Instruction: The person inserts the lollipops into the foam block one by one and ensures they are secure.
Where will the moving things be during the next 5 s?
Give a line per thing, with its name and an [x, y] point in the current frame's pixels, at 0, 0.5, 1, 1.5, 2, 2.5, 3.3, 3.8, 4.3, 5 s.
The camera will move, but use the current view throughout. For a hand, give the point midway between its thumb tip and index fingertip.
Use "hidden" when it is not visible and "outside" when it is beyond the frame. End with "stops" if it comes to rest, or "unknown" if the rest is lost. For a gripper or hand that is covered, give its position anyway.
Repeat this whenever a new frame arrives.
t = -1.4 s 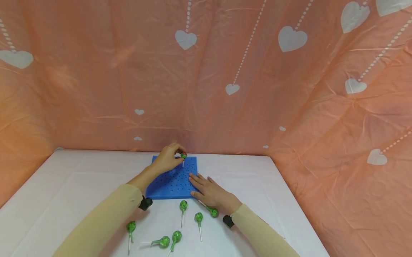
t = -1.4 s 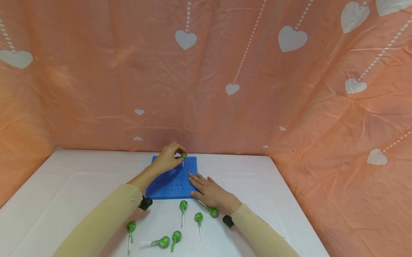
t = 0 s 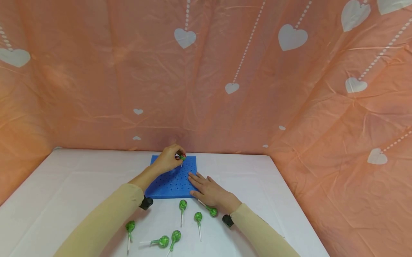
green-wrapped lollipop: [130, 228] [130, 228] [130, 228] [130, 228] [130, 228] [130, 228] [131, 226] [131, 227] [134, 221] [139, 191]
left hand: [181, 158] [181, 159] [181, 160] [183, 157] [174, 168] [149, 192] [133, 226] [133, 228] [135, 220] [139, 192]

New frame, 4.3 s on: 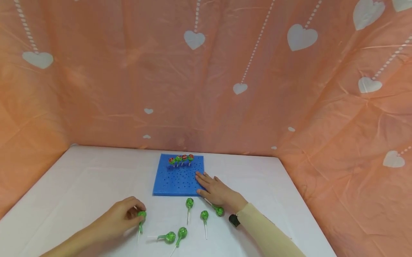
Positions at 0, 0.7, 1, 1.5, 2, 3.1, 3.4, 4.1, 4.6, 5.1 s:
green-wrapped lollipop: [142, 217] [148, 188] [154, 178] [163, 166] [170, 164] stops
left hand: [142, 216] [148, 188] [154, 179] [162, 166] [167, 163] [169, 165] [169, 165] [168, 166] [169, 166] [169, 169]

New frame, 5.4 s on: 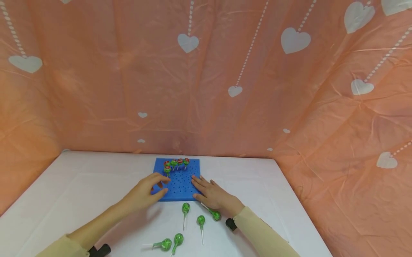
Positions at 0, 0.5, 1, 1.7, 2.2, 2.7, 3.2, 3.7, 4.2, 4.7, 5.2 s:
green-wrapped lollipop: [165, 245] [165, 245] [167, 245] [166, 246] [167, 244] [167, 221] [168, 205] [169, 189] [171, 173] [173, 167] [173, 166]
left hand: [166, 187] [171, 215] [170, 245] [168, 249] [169, 245] [168, 223] [168, 205] [168, 188] [170, 173] [171, 167] [171, 166]

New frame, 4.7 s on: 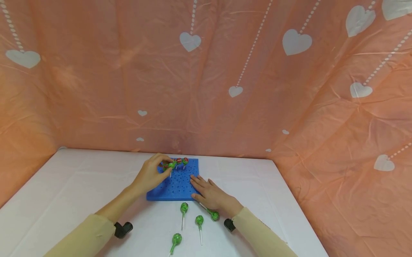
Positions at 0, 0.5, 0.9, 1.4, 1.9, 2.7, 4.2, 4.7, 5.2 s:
left hand: [170, 166] [171, 166] [171, 166] [171, 167] [171, 170] [172, 170] [176, 227] [177, 239] [177, 239]

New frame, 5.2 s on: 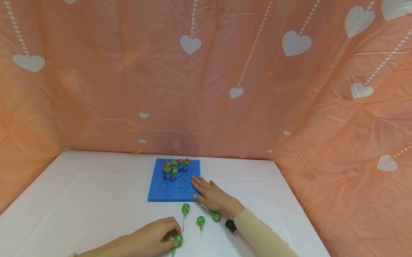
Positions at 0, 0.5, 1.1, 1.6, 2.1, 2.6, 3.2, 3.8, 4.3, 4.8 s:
green-wrapped lollipop: [178, 241] [178, 240] [177, 219] [174, 202] [175, 188] [179, 178] [184, 170] [184, 170] [186, 174] [184, 174]
left hand: [178, 242] [178, 241] [177, 220] [174, 202] [174, 188] [178, 178] [182, 169] [181, 169] [183, 172] [182, 174]

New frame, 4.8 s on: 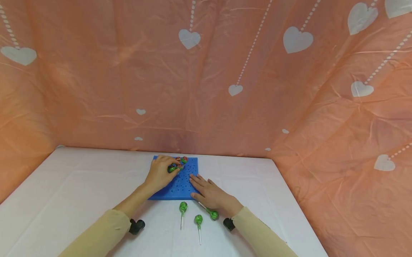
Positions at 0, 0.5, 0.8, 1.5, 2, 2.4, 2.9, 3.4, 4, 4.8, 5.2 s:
green-wrapped lollipop: [183, 208] [183, 208] [183, 208] [183, 208] [183, 208] [183, 208] [183, 206] [183, 206] [183, 206] [181, 196] [181, 184]
left hand: [177, 167] [176, 167] [177, 167] [175, 172] [174, 194] [177, 203] [181, 204] [183, 205] [184, 206] [181, 196] [180, 185]

